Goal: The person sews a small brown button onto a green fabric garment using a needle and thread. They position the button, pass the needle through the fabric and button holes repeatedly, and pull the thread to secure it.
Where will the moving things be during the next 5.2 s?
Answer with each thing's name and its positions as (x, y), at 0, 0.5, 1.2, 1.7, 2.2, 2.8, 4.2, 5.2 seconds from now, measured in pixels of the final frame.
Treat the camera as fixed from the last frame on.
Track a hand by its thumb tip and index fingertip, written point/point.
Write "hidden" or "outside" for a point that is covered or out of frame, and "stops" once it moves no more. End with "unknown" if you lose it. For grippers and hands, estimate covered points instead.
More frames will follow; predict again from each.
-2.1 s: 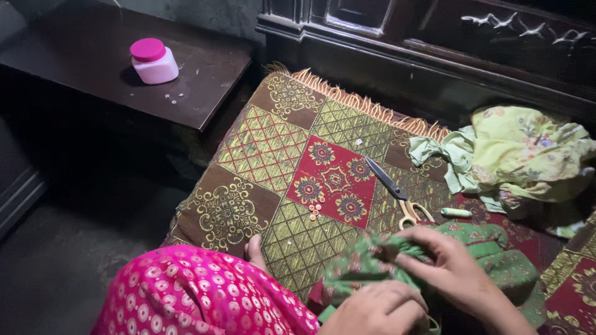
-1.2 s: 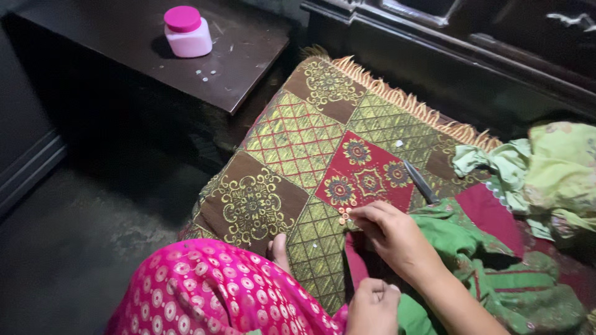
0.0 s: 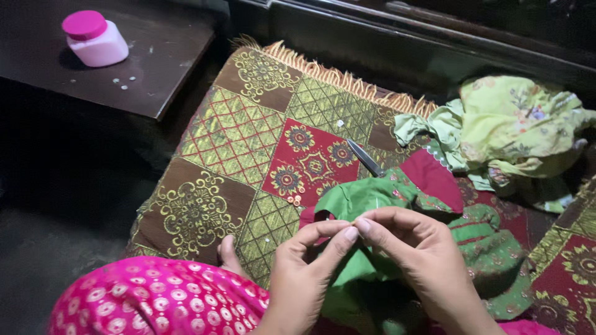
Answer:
small brown button: (355, 223) (357, 226) (363, 232) (364, 233) (357, 238) (357, 257) hidden (353, 233)
sewing needle with thread: (376, 205) (367, 225) (367, 225) (365, 226) (359, 231) (481, 183) hidden hidden
left hand: (349, 236)/(354, 229) (348, 235)/(354, 229) (354, 243)/(359, 239) (355, 243)/(358, 239) (352, 244)/(354, 239) (350, 257)/(349, 260) (344, 261)/(338, 239) (343, 256)/(356, 239)
right hand: (372, 225)/(360, 219) (399, 242)/(382, 207) (388, 237)/(377, 219) (387, 243)/(374, 220) (380, 246)/(370, 226) (507, 184)/(509, 183) (359, 269)/(346, 253) (363, 244)/(365, 227)

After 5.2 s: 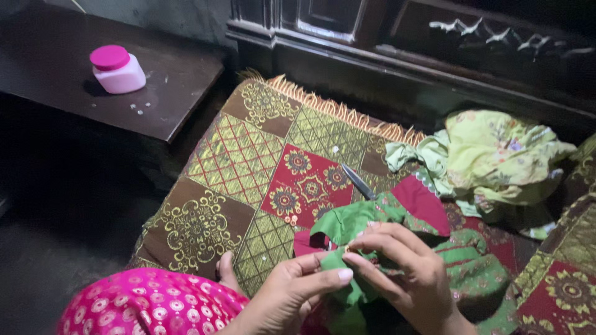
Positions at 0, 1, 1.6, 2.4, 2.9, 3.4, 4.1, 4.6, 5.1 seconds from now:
small brown button: (347, 249) (350, 255) (347, 259) (335, 255) (329, 252) (331, 251) (342, 255) stops
sewing needle with thread: hidden hidden hidden hidden (349, 245) (391, 227) (349, 268) stops
left hand: (338, 271)/(350, 256) (330, 259)/(344, 257) (335, 261)/(349, 259) (329, 251)/(327, 255) (331, 248)/(325, 251) (332, 246)/(332, 251) (334, 256)/(340, 258) (336, 257)/(342, 257) (338, 260)/(341, 255)
right hand: (356, 260)/(359, 244) (356, 268)/(357, 243) (353, 269)/(357, 249) (333, 272)/(334, 243) (367, 248)/(361, 210) (401, 235)/(393, 222) (361, 283)/(350, 282) (362, 281)/(349, 280) (364, 280)/(351, 277)

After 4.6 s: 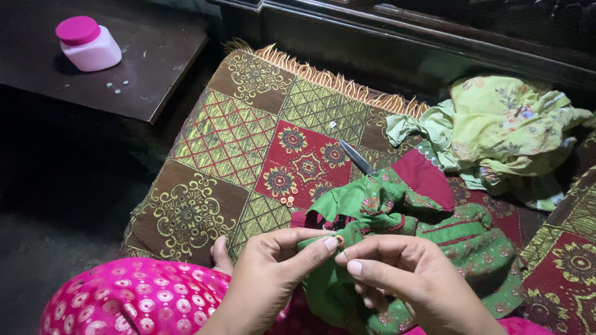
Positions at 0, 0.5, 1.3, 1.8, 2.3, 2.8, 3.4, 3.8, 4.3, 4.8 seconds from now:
sewing needle with thread: (345, 253) (344, 250) (346, 248) (346, 248) (340, 241) (338, 251) (340, 250) stops
left hand: (328, 241)/(336, 241) (331, 245)/(334, 239) (328, 242)/(339, 231) (325, 238)/(335, 233) (326, 238)/(337, 219) (319, 239)/(336, 226) (325, 244)/(336, 228) (327, 244)/(335, 231) (326, 245)/(333, 233) (319, 247)/(320, 235)
right hand: (356, 267)/(343, 265) (359, 266)/(345, 262) (358, 263)/(347, 261) (359, 263)/(347, 257) (349, 263)/(342, 251) (350, 266)/(339, 257) (351, 264)/(342, 257) (354, 267)/(341, 262) (351, 268)/(339, 260) (350, 261)/(344, 247)

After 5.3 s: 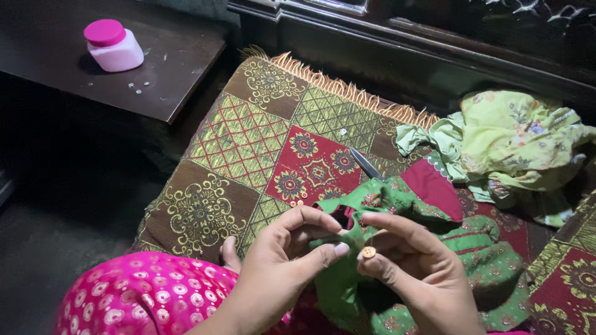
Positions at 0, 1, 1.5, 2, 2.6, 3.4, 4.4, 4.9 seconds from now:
small brown button: (369, 252) hidden hidden hidden hidden (357, 285) (371, 298) (359, 317)
sewing needle with thread: (372, 242) (375, 228) (353, 250) (357, 251) (357, 252) (353, 252) (369, 272) (371, 293)
left hand: (337, 251)/(335, 229) (326, 243)/(334, 233) (333, 246)/(346, 237) (338, 246)/(349, 241) (340, 251)/(349, 243) (342, 258)/(345, 249) (354, 265)/(365, 258) (354, 288)/(363, 274)
right hand: (374, 263)/(370, 229) (385, 244)/(378, 230) (371, 268)/(363, 257) (373, 265)/(364, 256) (372, 267)/(365, 258) (367, 265)/(356, 262) (386, 239)/(366, 233) (366, 266)/(360, 282)

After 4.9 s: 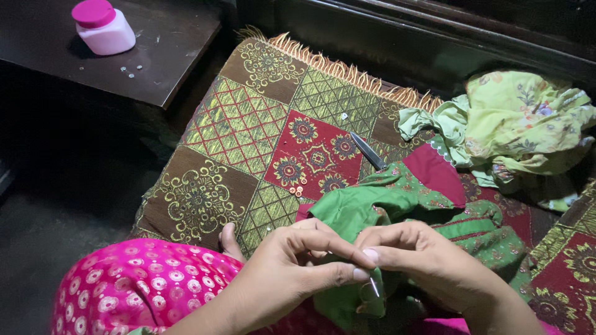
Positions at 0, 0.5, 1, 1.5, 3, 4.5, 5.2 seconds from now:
small brown button: (361, 308) (368, 285) (367, 262) (366, 257) (355, 278) (355, 244) (370, 260)
sewing needle with thread: (373, 284) (368, 229) (391, 177) (387, 168) (383, 260) (551, 174) (446, 142)
left hand: (356, 278)/(366, 264) (357, 269)/(365, 265) (354, 259)/(370, 251) (354, 258)/(371, 248) (332, 228)/(339, 204) (342, 241)/(347, 227) (349, 257)/(355, 233)
right hand: (368, 255)/(362, 272) (385, 214)/(373, 215) (418, 172)/(406, 173) (410, 174)/(399, 170) (393, 264)/(397, 249) (588, 200)/(580, 203) (473, 142)/(473, 140)

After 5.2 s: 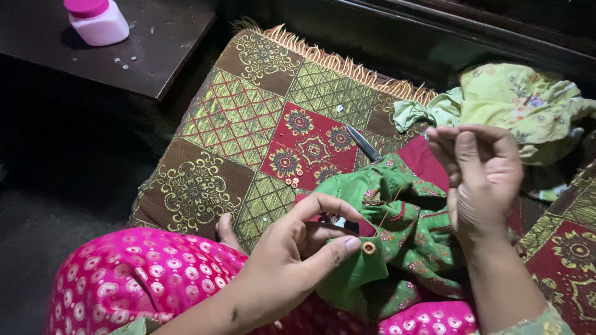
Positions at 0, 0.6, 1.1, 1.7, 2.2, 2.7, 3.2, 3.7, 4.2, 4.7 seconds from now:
green floral garment with maroon trim: (405, 225) (411, 226) (413, 225) (407, 220) (405, 224) (399, 222) (405, 226) (418, 232) (411, 233) (412, 230)
small brown button: (368, 248) (380, 253) (361, 227) (361, 224) (366, 214) (365, 219) (362, 221) (408, 302) (409, 317) (403, 305)
sewing needle with thread: (441, 133) (429, 126) (388, 192) hidden hidden hidden (391, 187) (425, 148) (431, 147) (436, 151)
left hand: (348, 245)/(353, 222) (357, 263)/(360, 232) (341, 227)/(333, 203) (344, 236)/(340, 216) (345, 233)/(358, 231) (348, 233)/(358, 229) (349, 235)/(361, 231) (388, 303)/(398, 303) (386, 323)/(398, 318) (382, 320)/(388, 311)
right hand: (468, 133)/(468, 131) (441, 131)/(438, 127) (403, 190)/(391, 167) (364, 237)/(362, 211) (381, 234)/(373, 210) (380, 236)/(375, 212) (408, 198)/(401, 165) (429, 158)/(423, 151) (438, 155)/(433, 150) (437, 154)/(433, 149)

